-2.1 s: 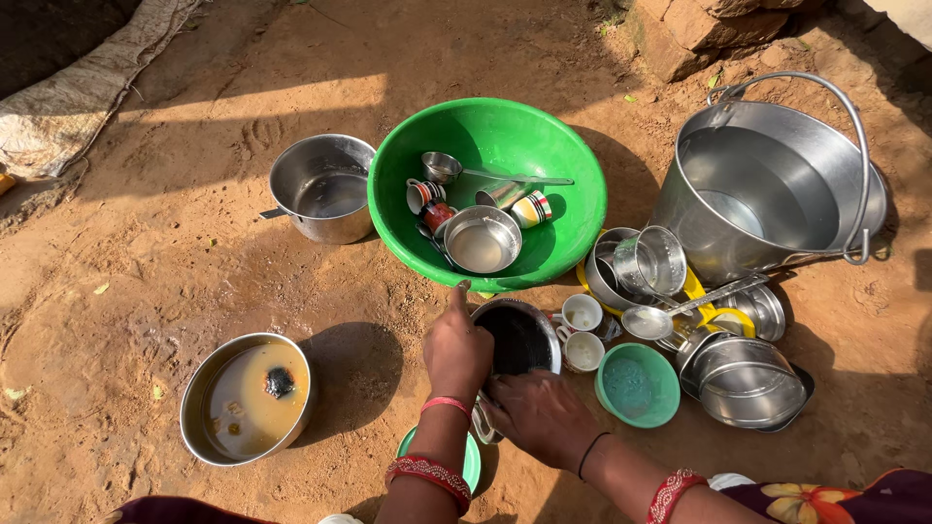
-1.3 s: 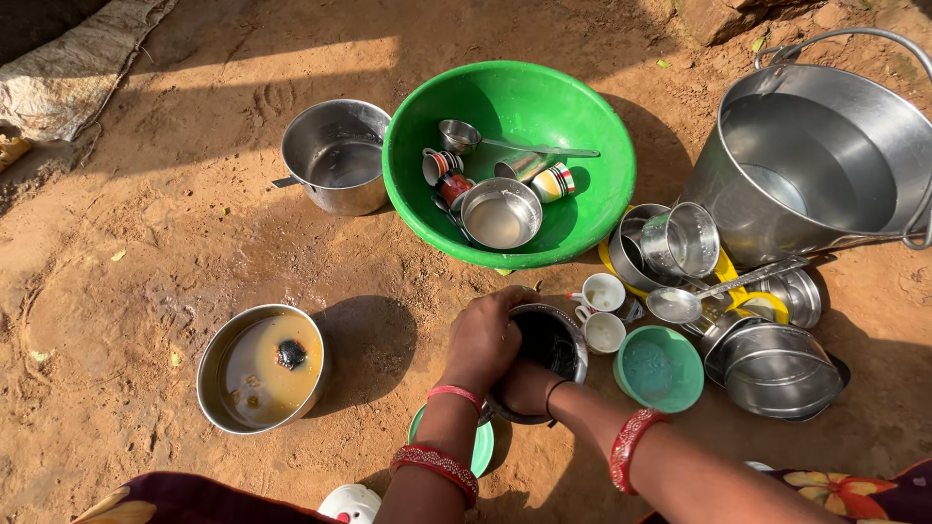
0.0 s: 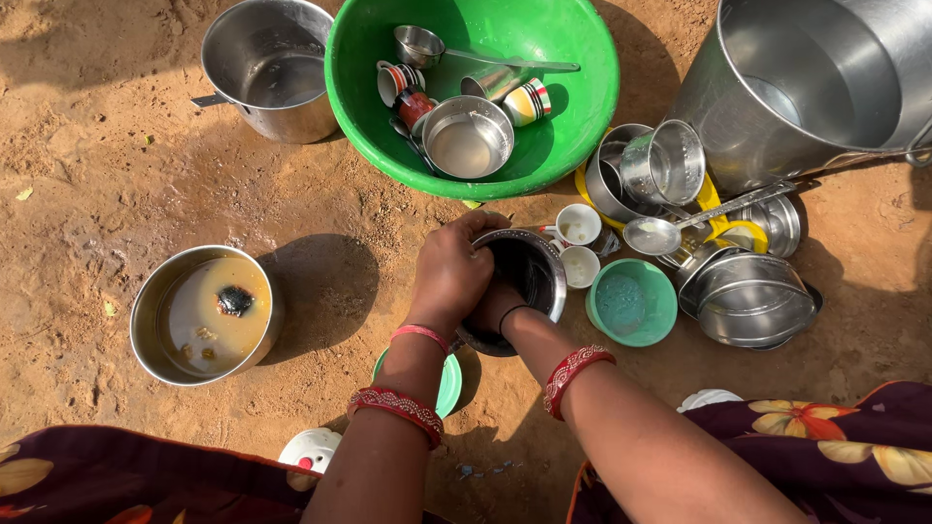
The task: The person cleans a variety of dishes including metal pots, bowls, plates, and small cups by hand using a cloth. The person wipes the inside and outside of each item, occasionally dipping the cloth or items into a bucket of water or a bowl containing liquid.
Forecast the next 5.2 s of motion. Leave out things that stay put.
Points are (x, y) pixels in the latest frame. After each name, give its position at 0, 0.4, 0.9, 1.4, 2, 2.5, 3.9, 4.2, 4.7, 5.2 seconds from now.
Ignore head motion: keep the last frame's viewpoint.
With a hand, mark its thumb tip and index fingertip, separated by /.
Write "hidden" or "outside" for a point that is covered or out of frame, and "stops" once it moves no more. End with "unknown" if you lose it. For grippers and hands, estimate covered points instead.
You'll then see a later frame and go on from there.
steel jug with handle: (520, 285) (512, 286) (512, 283) (526, 246) (530, 251) (512, 252) (498, 248) (465, 265) (440, 254) (457, 258)
pale yellow scrubbing cloth: hidden hidden hidden hidden hidden hidden (480, 288) (474, 295) (492, 209) (508, 215)
left hand: (480, 253)/(504, 226) (480, 255)/(500, 226) (511, 235)/(501, 230) (482, 212)/(508, 188) (485, 226)/(514, 198) (464, 230)/(483, 204) (457, 221)/(466, 201) (430, 227)/(429, 202) (392, 233)/(366, 193) (437, 205)/(379, 189)
right hand: (460, 295)/(458, 273) (466, 301)/(463, 279) (461, 298)/(458, 280) (464, 263)/(460, 239) (481, 287)/(477, 273) (470, 293)/(475, 288) (489, 317)/(485, 309) (496, 312)/(487, 305) (473, 236)/(482, 204) (487, 257)/(490, 223)

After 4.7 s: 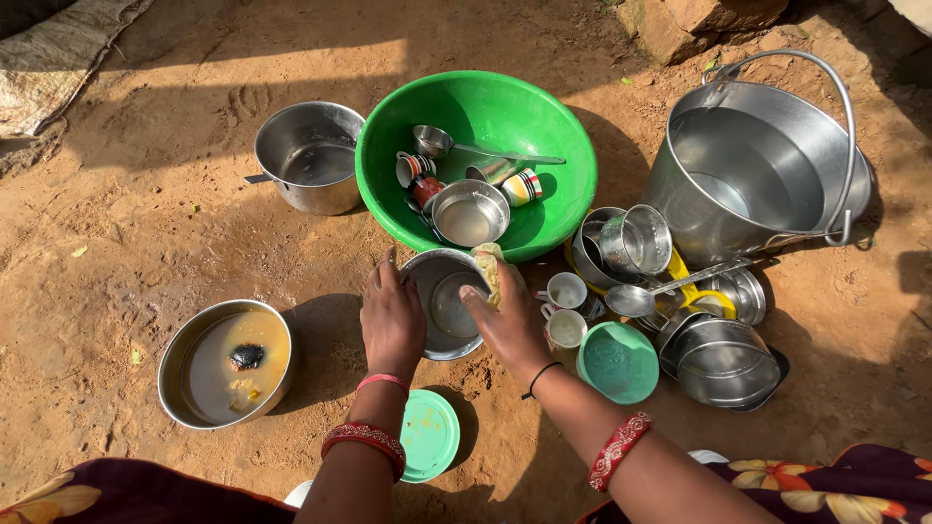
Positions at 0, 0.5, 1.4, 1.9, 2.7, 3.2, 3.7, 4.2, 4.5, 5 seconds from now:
steel jug with handle: (446, 303) (460, 306) (434, 315) (437, 331) (425, 340) (488, 268) (491, 225) (535, 265) (494, 299) (551, 281)
pale yellow scrubbing cloth: (489, 266) (502, 272) (422, 272) (464, 294) (430, 296) (480, 210) (495, 145) (498, 191) (499, 215) (557, 189)
left hand: (406, 284)/(388, 252) (445, 260)/(399, 247) (426, 281)/(376, 250) (422, 277)/(376, 253) (391, 289)/(337, 277) (459, 199)/(402, 135) (437, 148)/(385, 65) (451, 154)/(380, 38) (432, 183)/(399, 164) (501, 205)/(456, 134)
right hand: (473, 287)/(482, 262) (484, 306)/(488, 279) (439, 287)/(432, 282) (463, 320)/(456, 301) (436, 326)/(429, 304) (469, 276)/(472, 187) (456, 240)/(482, 131) (553, 183)/(535, 190) (527, 257)/(516, 207) (546, 210)/(536, 195)

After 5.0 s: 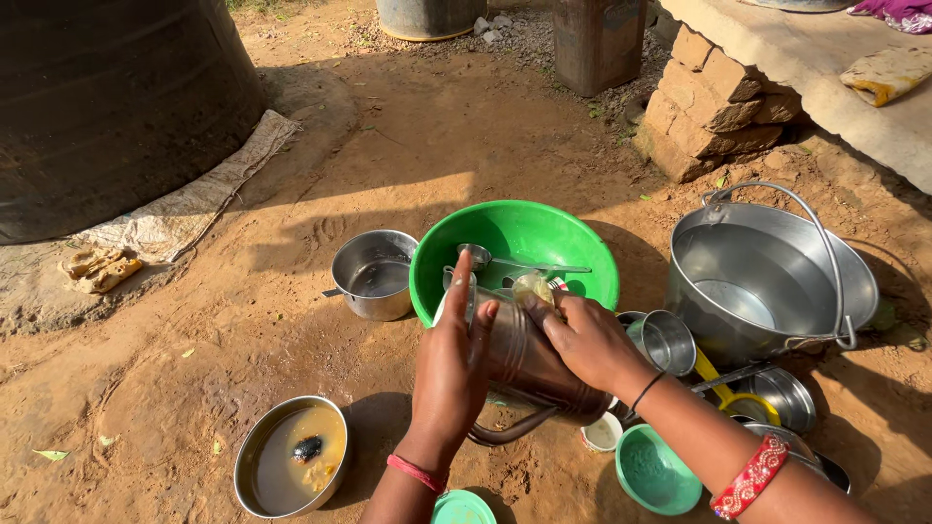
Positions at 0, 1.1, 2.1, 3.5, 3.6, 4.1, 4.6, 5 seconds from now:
steel jug with handle: (530, 364) (502, 393) (513, 398) (455, 308) (454, 317) (457, 317) (496, 380) (534, 422)
pale yellow scrubbing cloth: (533, 291) (480, 307) (519, 303) (553, 260) (551, 264) (545, 274) (526, 292) (562, 346)
left hand: (483, 306)/(451, 257) (468, 299)/(447, 241) (466, 277)/(439, 214) (365, 265)/(343, 238) (362, 267)/(345, 241) (374, 279)/(346, 242) (449, 286)/(417, 220) (527, 341)/(526, 267)
right hand: (522, 308)/(520, 297) (448, 389)/(466, 275) (499, 331)/(482, 290) (534, 287)/(525, 263) (525, 298)/(528, 255) (533, 281)/(512, 277) (504, 310)/(496, 304) (521, 305)/(508, 295)

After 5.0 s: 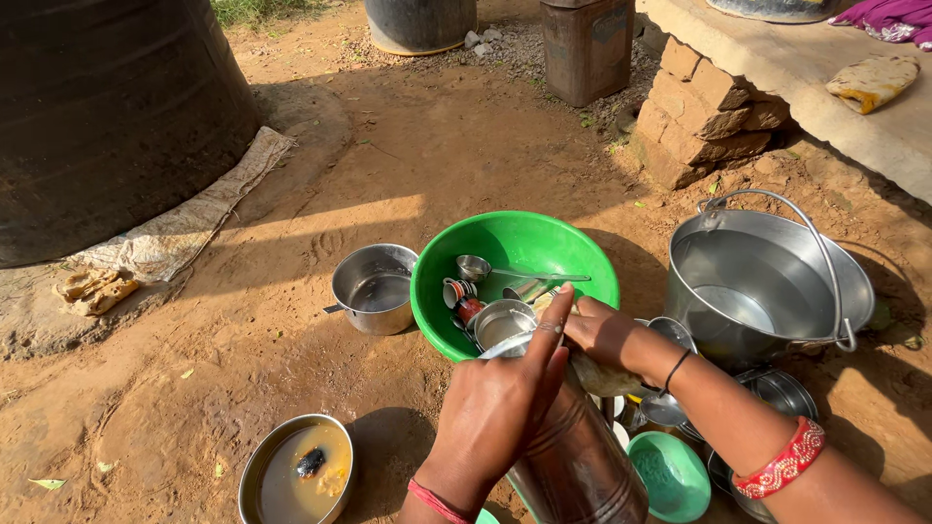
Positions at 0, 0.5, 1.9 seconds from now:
steel jug with handle: (568, 444) (522, 386) (563, 381)
pale yellow scrubbing cloth: (590, 364) (540, 316) (485, 343)
left hand: (563, 362)/(562, 288) (466, 313)/(415, 265) (478, 306)/(455, 267)
right hand: (547, 323)/(533, 312) (513, 317)/(508, 312) (517, 388)/(495, 322)

